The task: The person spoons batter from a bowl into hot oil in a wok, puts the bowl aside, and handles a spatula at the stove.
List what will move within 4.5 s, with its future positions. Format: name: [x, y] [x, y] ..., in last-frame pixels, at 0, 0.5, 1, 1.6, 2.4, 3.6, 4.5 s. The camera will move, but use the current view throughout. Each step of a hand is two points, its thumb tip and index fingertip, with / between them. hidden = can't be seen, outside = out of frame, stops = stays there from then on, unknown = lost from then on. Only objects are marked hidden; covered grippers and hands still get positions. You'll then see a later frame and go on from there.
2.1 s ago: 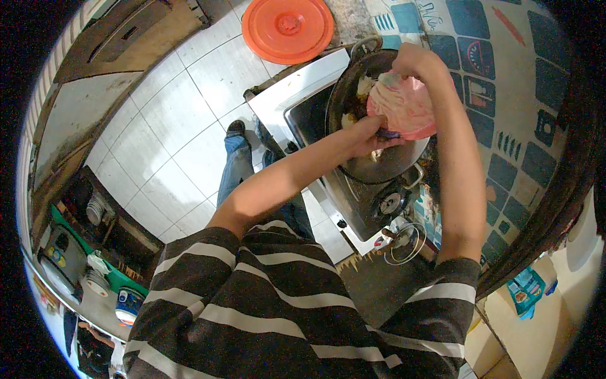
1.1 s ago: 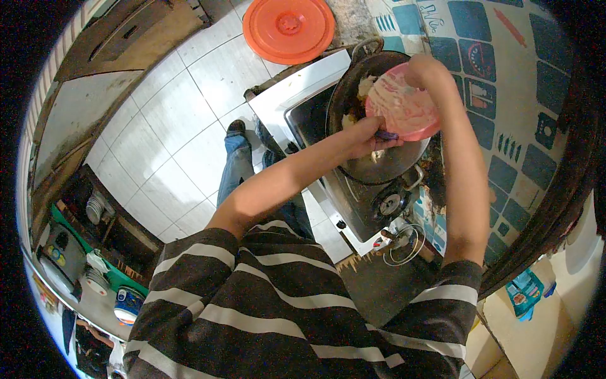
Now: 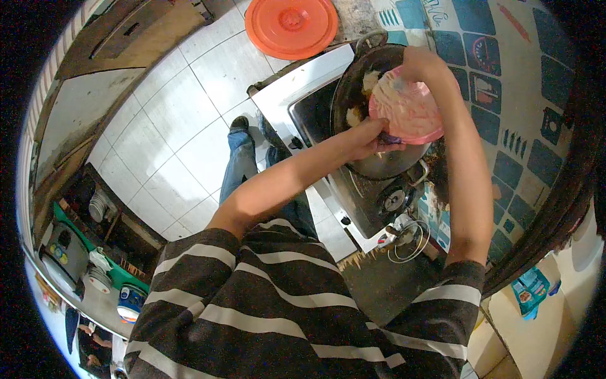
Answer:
metal spoon: [401, 83] [412, 98] [391, 83] [412, 93] [397, 72] [399, 66] [404, 69]
right hand: [405, 71]/[407, 67] [416, 91]/[422, 89] [404, 69]/[408, 73] [422, 86]/[423, 82] [408, 64]/[413, 61] [425, 79]/[414, 72] [430, 88]/[415, 76]

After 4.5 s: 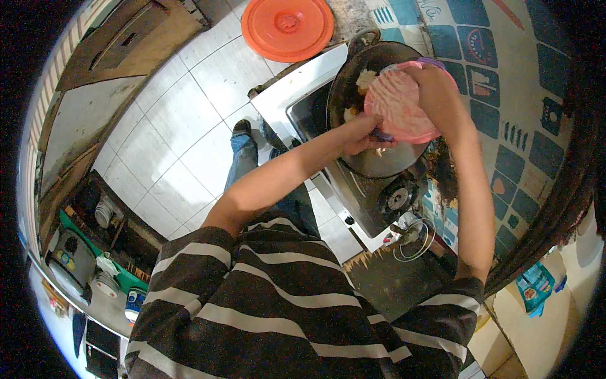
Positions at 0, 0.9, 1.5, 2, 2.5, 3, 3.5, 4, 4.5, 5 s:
pink batter bowl with purple handles: [407, 102] [412, 110] [414, 112] [414, 113] [409, 111] [409, 113] [409, 116] [407, 119] [405, 117] [405, 114]
metal spoon: [396, 66] [412, 99] [406, 84] [401, 72] [398, 74] [394, 77] [400, 66] [394, 74] [391, 70] [400, 66]
left hand: [383, 119]/[390, 122] [389, 126]/[392, 121] [391, 121]/[391, 116] [389, 124]/[393, 122] [387, 123]/[391, 119] [389, 122]/[390, 115] [390, 121]/[387, 114] [383, 130]/[379, 112] [381, 130]/[372, 111] [382, 124]/[372, 107]
right hand: [423, 84]/[407, 72] [425, 96]/[419, 90] [426, 75]/[418, 76] [425, 74]/[417, 70] [426, 93]/[414, 79] [423, 95]/[408, 81] [432, 82]/[416, 64] [427, 85]/[411, 72] [414, 82]/[409, 71] [438, 92]/[424, 72]

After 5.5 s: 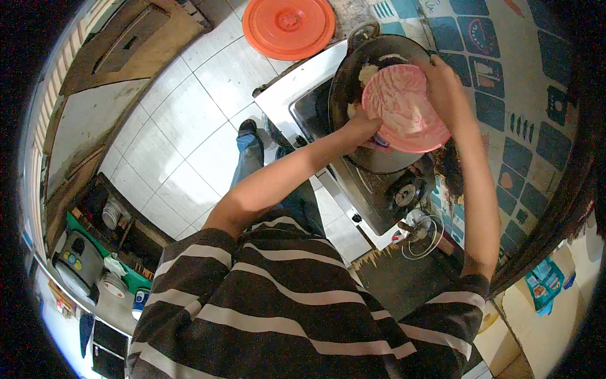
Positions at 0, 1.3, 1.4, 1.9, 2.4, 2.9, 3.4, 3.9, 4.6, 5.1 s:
pink batter bowl with purple handles: [407, 108] [412, 118] [411, 116] [409, 115] [410, 118] [401, 110] [403, 113] [407, 117] [419, 176] [400, 205]
metal spoon: [401, 57] [419, 86] [417, 84] [415, 79] [414, 65] [403, 75] [401, 68] [411, 69] [448, 208] [416, 238]
left hand: [385, 120]/[377, 102] [385, 123]/[373, 106] [384, 124]/[371, 104] [388, 119]/[370, 104] [389, 120]/[374, 109] [385, 113]/[375, 99] [384, 120]/[377, 103] [387, 128]/[379, 111] [384, 176]/[384, 153] [359, 209]/[374, 168]
right hand: [435, 76]/[420, 57] [437, 85]/[438, 78] [437, 81]/[436, 76] [443, 77]/[436, 72] [450, 85]/[437, 69] [431, 109]/[416, 85] [434, 99]/[420, 77] [450, 111]/[436, 84] [450, 236]/[453, 220] [414, 265]/[415, 254]

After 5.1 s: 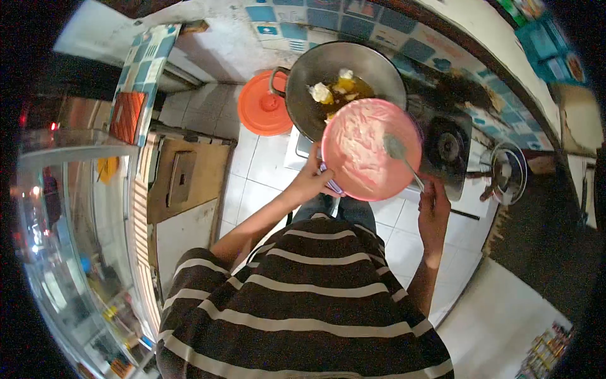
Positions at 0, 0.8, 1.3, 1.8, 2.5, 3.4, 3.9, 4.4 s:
pink batter bowl with purple handles: [371, 150] [423, 182] [428, 219] [303, 339] outside outside outside outside
metal spoon: [405, 162] [446, 184] [451, 208] [324, 321] [273, 378] outside outside outside
left hand: [332, 175]/[326, 143] [388, 204]/[376, 174] [392, 241]/[380, 216] [278, 358]/[279, 351] outside outside outside outside
right hand: [429, 187]/[423, 177] [463, 188]/[466, 181] [468, 203]/[469, 192] [336, 322]/[328, 307] [262, 377]/[259, 373] outside outside outside

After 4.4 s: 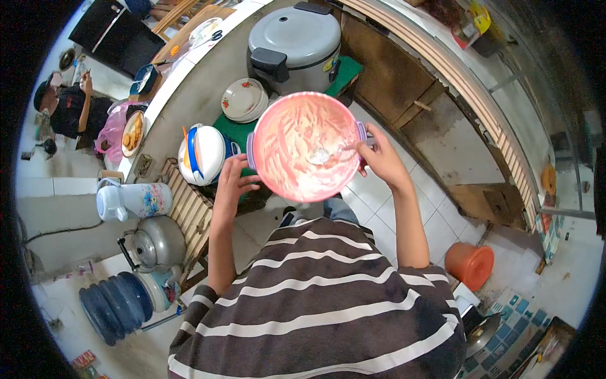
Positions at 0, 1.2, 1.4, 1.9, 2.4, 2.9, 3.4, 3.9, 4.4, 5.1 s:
pink batter bowl with purple handles: [306, 147] [206, 124] [206, 125] [205, 127] [203, 125] [201, 131] [190, 114] [147, 76] [143, 81] [144, 82]
metal spoon: [336, 152] [227, 123] [228, 123] [226, 125] [222, 122] [219, 129] [207, 106] [157, 63] [151, 71] [149, 71]
left hand: [237, 159]/[248, 158] [171, 149]/[178, 145] [172, 152]/[180, 149] [172, 154]/[181, 152] [170, 153]/[180, 150] [167, 160]/[176, 154] [158, 146]/[168, 141] [129, 102]/[138, 101] [128, 103]/[135, 101] [132, 100]/[141, 102]
right hand: [356, 145]/[354, 137] [328, 230]/[329, 239] [331, 231]/[332, 242] [327, 232]/[324, 239] [322, 230]/[322, 241] [307, 226]/[307, 237] [297, 221]/[297, 231] [294, 217]/[292, 227] [285, 208]/[285, 220] [283, 210]/[283, 222]

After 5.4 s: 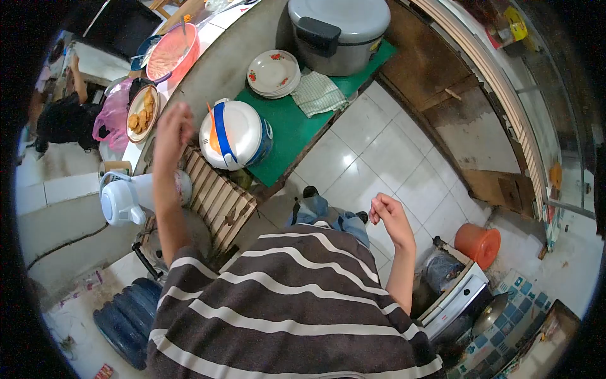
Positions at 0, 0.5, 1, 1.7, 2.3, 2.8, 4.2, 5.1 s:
long metal spatula: hidden hidden hidden [407, 366] [407, 366] [407, 366] outside [502, 329]
left hand: [183, 106]/[188, 114] [418, 240]/[430, 243] [464, 316]/[457, 317] [464, 340]/[463, 338] [448, 358]/[444, 357] [432, 356]/[428, 355] [441, 360]/[438, 359] [494, 312]/[490, 312]
right hand: [374, 200]/[375, 213] [396, 270]/[412, 252] [440, 336]/[442, 332] [433, 359]/[433, 354] [403, 363]/[407, 362] [404, 358]/[408, 356] outside [498, 335]/[498, 335]

